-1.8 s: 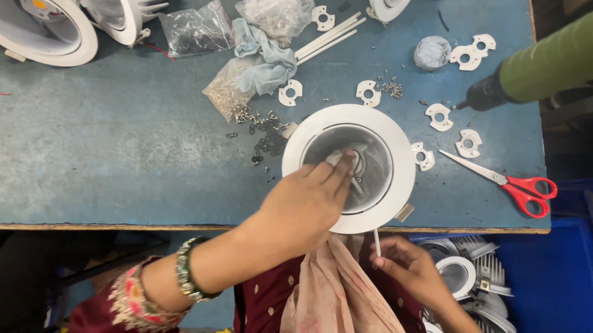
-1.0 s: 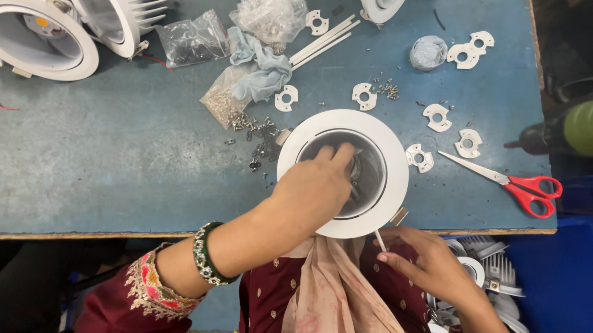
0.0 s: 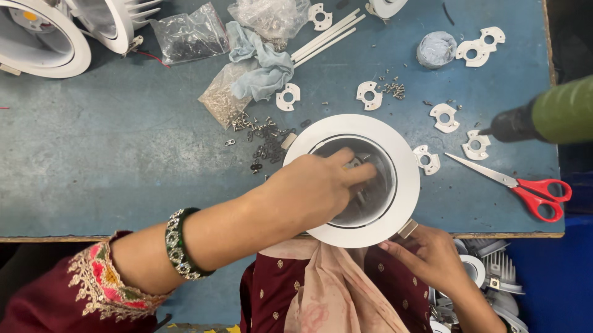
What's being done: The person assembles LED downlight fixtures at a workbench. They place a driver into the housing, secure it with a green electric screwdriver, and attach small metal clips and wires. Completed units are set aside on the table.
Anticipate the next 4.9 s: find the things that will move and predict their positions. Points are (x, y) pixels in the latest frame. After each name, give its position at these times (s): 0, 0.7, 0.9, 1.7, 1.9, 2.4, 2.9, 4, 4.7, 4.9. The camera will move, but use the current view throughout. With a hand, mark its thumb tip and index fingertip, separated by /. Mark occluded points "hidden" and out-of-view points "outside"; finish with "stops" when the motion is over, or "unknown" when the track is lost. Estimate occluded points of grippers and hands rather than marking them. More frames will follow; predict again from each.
LED chip module with sleeved wire: (356, 165) (355, 161) hidden hidden hidden (348, 168) (346, 173) hidden hidden hidden
left hand: (334, 204)/(331, 199) (335, 197)/(332, 191) (337, 199)/(331, 194) (335, 214)/(341, 206) (340, 209)/(339, 202) (337, 209)/(360, 178) (338, 232)/(366, 184) (342, 207)/(341, 201) (352, 183)/(356, 176) (353, 185)/(359, 177)

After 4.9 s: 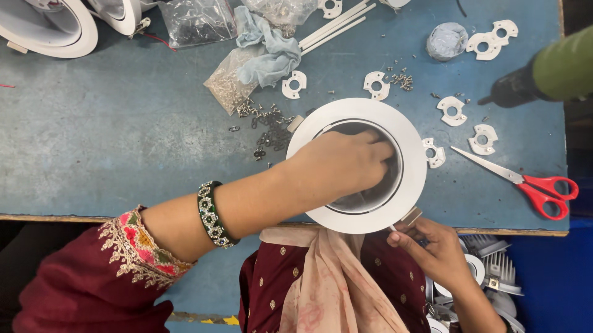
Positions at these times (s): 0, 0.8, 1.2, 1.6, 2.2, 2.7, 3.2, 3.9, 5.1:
white round downlight housing: (357, 166) (362, 165) (359, 169) (357, 164) (357, 169) (361, 164) (365, 164) (378, 157) (356, 167)
left hand: (359, 178)/(366, 170) (362, 173)/(368, 169) (363, 184)/(368, 174) (356, 174)/(361, 167) (353, 172)/(366, 149) (343, 183)/(366, 163) (234, 166)/(234, 152) (266, 143)/(257, 135) (312, 253)/(311, 238)
right hand: (396, 236)/(395, 228) (393, 225)/(387, 223) (385, 221)/(378, 222) (388, 215)/(381, 213) (404, 214)/(399, 197) (403, 215)/(396, 204) (420, 198)/(417, 180) (416, 198)/(414, 192) (352, 258)/(350, 253)

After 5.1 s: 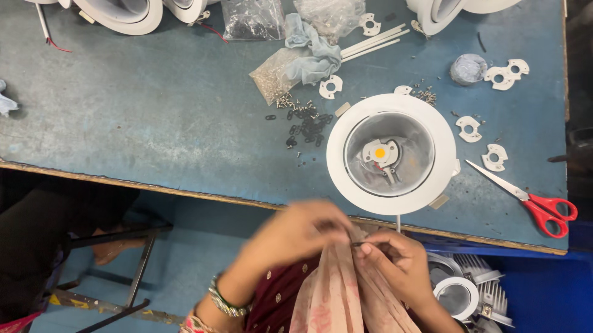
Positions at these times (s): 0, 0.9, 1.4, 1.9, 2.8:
small black clip: (357, 244) (340, 218) (337, 217) stops
left hand: (340, 230)/(339, 218) (316, 194)/(318, 185) (329, 217)/(332, 210) (328, 220)/(329, 201) (331, 221)/(331, 221)
right hand: (367, 249)/(364, 245) (347, 217)/(345, 217) (344, 218)/(342, 223) (346, 219)/(343, 222) (340, 226)/(339, 219)

